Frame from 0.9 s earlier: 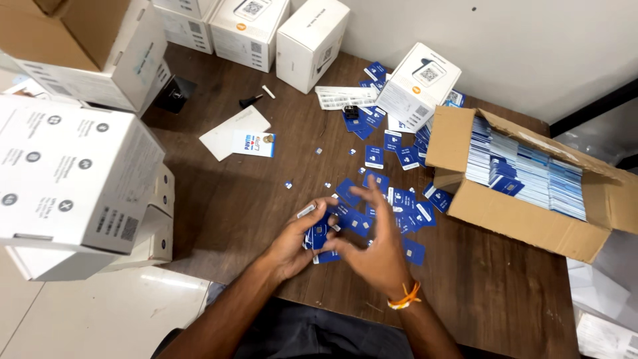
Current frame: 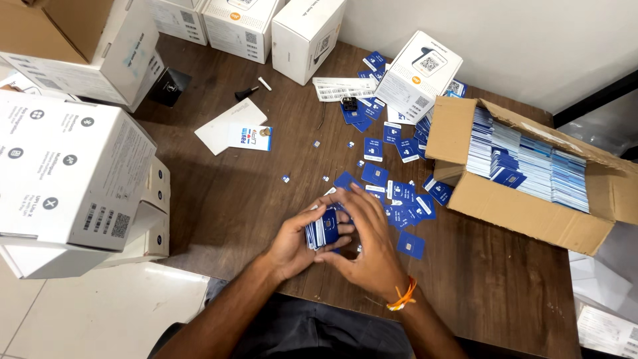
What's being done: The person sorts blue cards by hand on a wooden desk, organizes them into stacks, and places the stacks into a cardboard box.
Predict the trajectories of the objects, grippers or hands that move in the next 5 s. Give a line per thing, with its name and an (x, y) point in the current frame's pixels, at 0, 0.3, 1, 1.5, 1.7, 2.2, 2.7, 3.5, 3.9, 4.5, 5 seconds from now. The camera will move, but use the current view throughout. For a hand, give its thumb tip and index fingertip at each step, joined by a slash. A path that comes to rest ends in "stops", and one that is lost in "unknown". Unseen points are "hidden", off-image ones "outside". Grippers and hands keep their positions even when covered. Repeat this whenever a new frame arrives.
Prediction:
stack of blue cards: (323, 229) (322, 226) (314, 224) (314, 222) (309, 220) (316, 239) (321, 252) (398, 250) (463, 212) (471, 194) (523, 136)
left hand: (320, 204)/(338, 197) (322, 202)/(333, 190) (306, 195)/(319, 187) (304, 200)/(315, 191) (302, 196)/(317, 188) (322, 212)/(331, 205) (329, 232)/(350, 224) (402, 266)/(406, 238) (467, 223)/(453, 209) (477, 203)/(462, 192) (502, 147)/(518, 124)
right hand: (316, 261)/(341, 192) (315, 240)/(329, 228) (332, 245)/(337, 239) (336, 250)/(341, 242) (349, 258)/(355, 254) (307, 278)/(337, 216) (316, 280)/(348, 199) (384, 266)/(433, 215) (497, 229)/(525, 181) (513, 173)/(505, 148) (540, 182)/(527, 159)

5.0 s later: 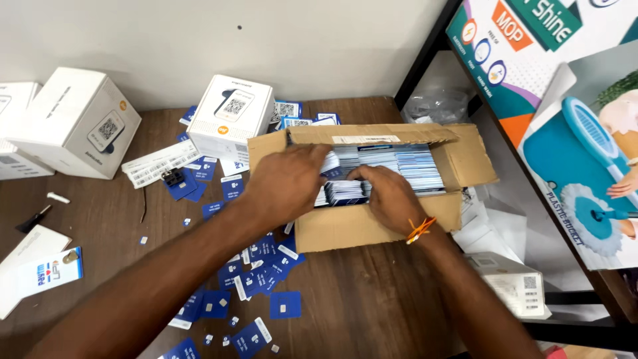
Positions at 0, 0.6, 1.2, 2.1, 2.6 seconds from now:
stack of blue cards: (328, 164) (353, 170) (350, 160) (325, 180) (325, 180)
left hand: (316, 181)/(321, 151) (357, 189)/(336, 168) (330, 165)/(334, 160) (230, 317)/(202, 275) (256, 292)/(262, 242)
right hand: (377, 193)/(354, 177) (382, 188)/(363, 174) (384, 194)/(363, 170) (251, 310)/(273, 261) (252, 308)/(288, 251)

